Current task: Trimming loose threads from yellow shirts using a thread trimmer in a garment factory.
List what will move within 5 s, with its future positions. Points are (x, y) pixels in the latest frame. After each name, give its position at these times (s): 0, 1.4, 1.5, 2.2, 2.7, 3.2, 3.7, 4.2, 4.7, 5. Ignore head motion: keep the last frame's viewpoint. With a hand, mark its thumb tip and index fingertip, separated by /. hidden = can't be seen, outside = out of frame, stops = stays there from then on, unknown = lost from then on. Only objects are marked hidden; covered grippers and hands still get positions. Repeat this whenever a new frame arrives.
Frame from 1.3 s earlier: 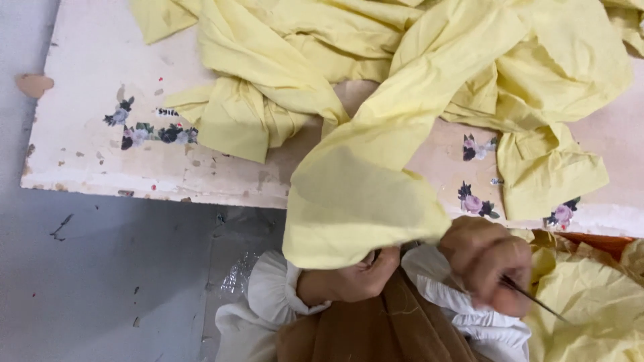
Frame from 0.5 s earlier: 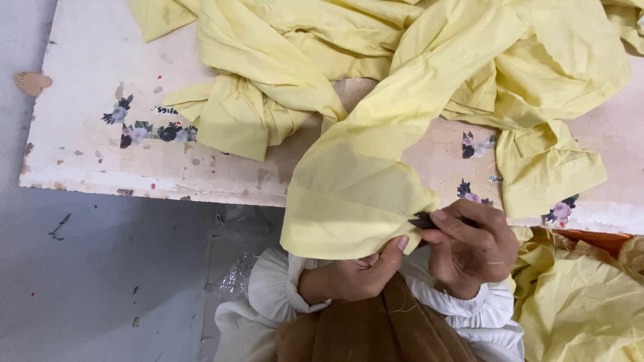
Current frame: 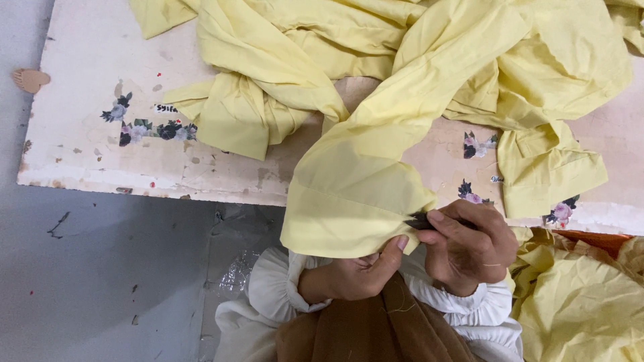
black thread trimmer: (423, 221) (448, 235) (449, 237) (436, 224) (442, 239) (457, 252) (474, 238) (447, 250) (484, 217) (452, 219)
left hand: (408, 254)/(411, 226) (400, 242)/(400, 225) (398, 238)/(398, 233) (399, 247)/(404, 244) (394, 240)/(384, 209) (393, 240)/(384, 210) (386, 223)/(370, 177) (402, 232)/(396, 200) (346, 198)/(332, 163) (381, 218)/(350, 162)
right hand: (421, 228)/(439, 216) (472, 251)/(482, 241) (451, 250)/(464, 230) (437, 229)/(452, 225) (430, 220)/(429, 212) (428, 207)/(459, 190) (449, 210)/(470, 186) (413, 230)/(437, 206) (450, 188)/(453, 189) (419, 200)/(437, 177)

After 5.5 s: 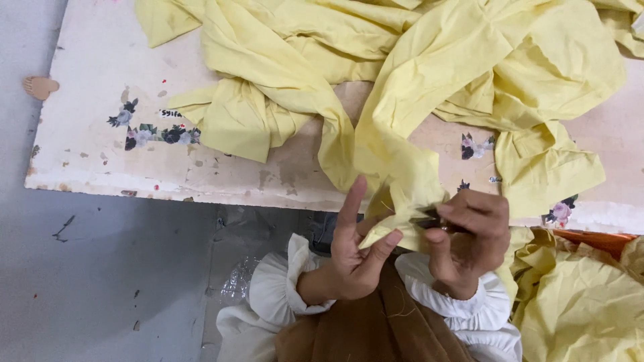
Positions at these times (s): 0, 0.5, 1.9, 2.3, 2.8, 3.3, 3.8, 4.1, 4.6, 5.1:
black thread trimmer: (435, 221) (423, 230) (516, 286) (421, 229) (429, 238) (439, 264) (507, 222) (482, 215) (447, 218) (425, 228)
left hand: (394, 235)/(358, 180) (397, 246)/(369, 197) (402, 243)/(372, 205) (395, 239)/(354, 195) (396, 239)/(363, 213) (397, 238)/(354, 181) (417, 228)/(413, 208) (411, 233)/(413, 235) (412, 234)/(410, 235) (409, 229)/(408, 233)
right hand: (432, 223)/(448, 211) (426, 235)/(439, 227) (496, 274)/(495, 270) (410, 234)/(428, 221) (433, 238)/(443, 234) (413, 265)/(420, 231) (474, 203)/(463, 215) (445, 195)/(438, 199) (451, 258)/(440, 187) (428, 231)/(429, 218)

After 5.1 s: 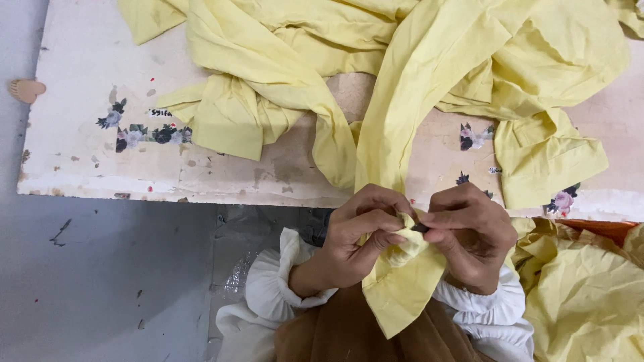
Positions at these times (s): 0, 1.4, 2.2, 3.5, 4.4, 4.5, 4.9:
black thread trimmer: (423, 227) (524, 211) (478, 188) (408, 228) (448, 162) (424, 177) (459, 200)
left hand: (405, 231)/(404, 233) (397, 237)/(374, 244) (392, 222)/(403, 201) (371, 202)/(373, 219) (372, 172)/(370, 193) (376, 171)/(363, 173) (370, 178)/(370, 178)
right hand: (426, 231)/(426, 216) (493, 189)/(496, 180) (481, 167)/(465, 148) (394, 234)/(407, 225) (436, 167)/(434, 153) (404, 173)/(407, 166) (424, 176)/(427, 182)

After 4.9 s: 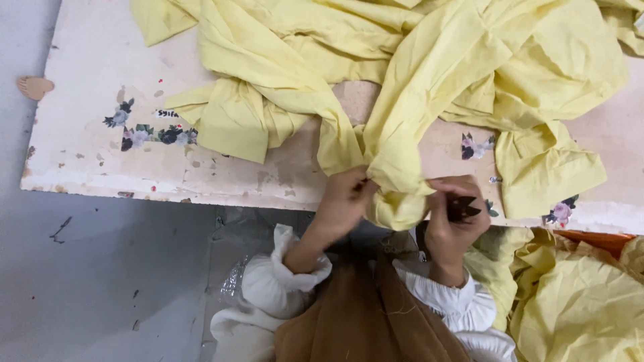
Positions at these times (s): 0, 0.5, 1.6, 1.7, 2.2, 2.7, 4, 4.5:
yellow shirt: (421, 85) (451, 92) (459, 101) (460, 103) (462, 104) (459, 105) stops
black thread trimmer: (461, 208) (509, 248) (452, 228) (446, 229) (438, 221) (457, 242) (452, 244) (420, 184)
left hand: (374, 184)/(373, 185) (400, 218)/(418, 214) (415, 221)/(415, 211) (417, 222)/(414, 212) (420, 224)/(420, 213) (398, 212)/(400, 215) (409, 227)/(402, 239) (381, 214)/(393, 226)
right hand: (427, 184)/(430, 190) (457, 209)/(462, 211) (451, 231)/(461, 215) (437, 234)/(451, 221) (431, 223)/(442, 212) (420, 229)/(419, 227) (431, 253)/(443, 237) (428, 183)/(398, 177)

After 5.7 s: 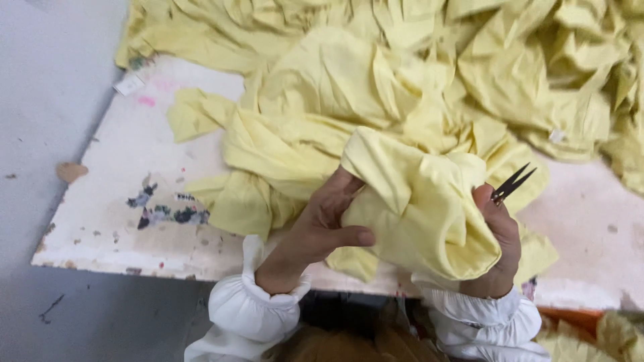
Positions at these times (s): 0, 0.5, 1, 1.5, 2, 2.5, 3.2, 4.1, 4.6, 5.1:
yellow shirt: (413, 176) (393, 128) (406, 132) (395, 123) (391, 123) (388, 139) (400, 168) (386, 181) (389, 178) (394, 182)
black thread trimmer: (508, 187) (466, 112) (472, 143) (398, 205) (387, 193) (443, 135) (512, 173) (427, 180) (431, 171) (440, 163)
left hand: (376, 241)/(367, 150) (348, 106)/(343, 99) (420, 175)/(426, 145) (366, 104)/(357, 103) (318, 100)/(298, 110) (319, 95)/(303, 67) (319, 121)/(321, 137) (386, 126)/(376, 151) (391, 135)/(380, 154) (414, 146)/(404, 136)
right hand: (466, 192)/(463, 185) (441, 102)/(448, 91) (427, 131)/(425, 134) (381, 196)/(376, 152) (361, 188)/(361, 149) (441, 128)/(425, 122) (468, 185)/(464, 180) (400, 149)/(387, 159) (421, 139)/(398, 143) (411, 126)/(411, 132)

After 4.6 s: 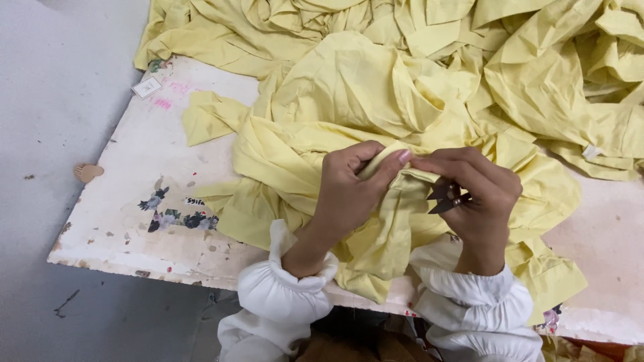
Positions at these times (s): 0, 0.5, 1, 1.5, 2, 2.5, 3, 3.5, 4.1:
yellow shirt: (401, 201) (405, 206) (411, 206) (411, 209) (422, 198) (418, 200) (414, 201) (416, 195) (426, 170)
black thread trimmer: (448, 197) (458, 187) (452, 195) (461, 185) (504, 183) (468, 207) (454, 178) (496, 177) (506, 158)
left hand: (404, 154)/(392, 174) (430, 170)/(419, 157) (414, 159)/(417, 164) (415, 177)/(403, 175) (427, 171)/(430, 162) (427, 169)/(381, 186) (417, 168)/(420, 164) (413, 162)/(399, 168) (393, 159)/(385, 179)
right hand: (437, 159)/(412, 165) (427, 145)/(426, 151) (422, 148)/(426, 154) (423, 164)/(424, 173) (460, 156)/(458, 157) (451, 167)/(449, 171) (441, 181)/(457, 166) (468, 197)/(485, 138) (464, 135)/(487, 129)

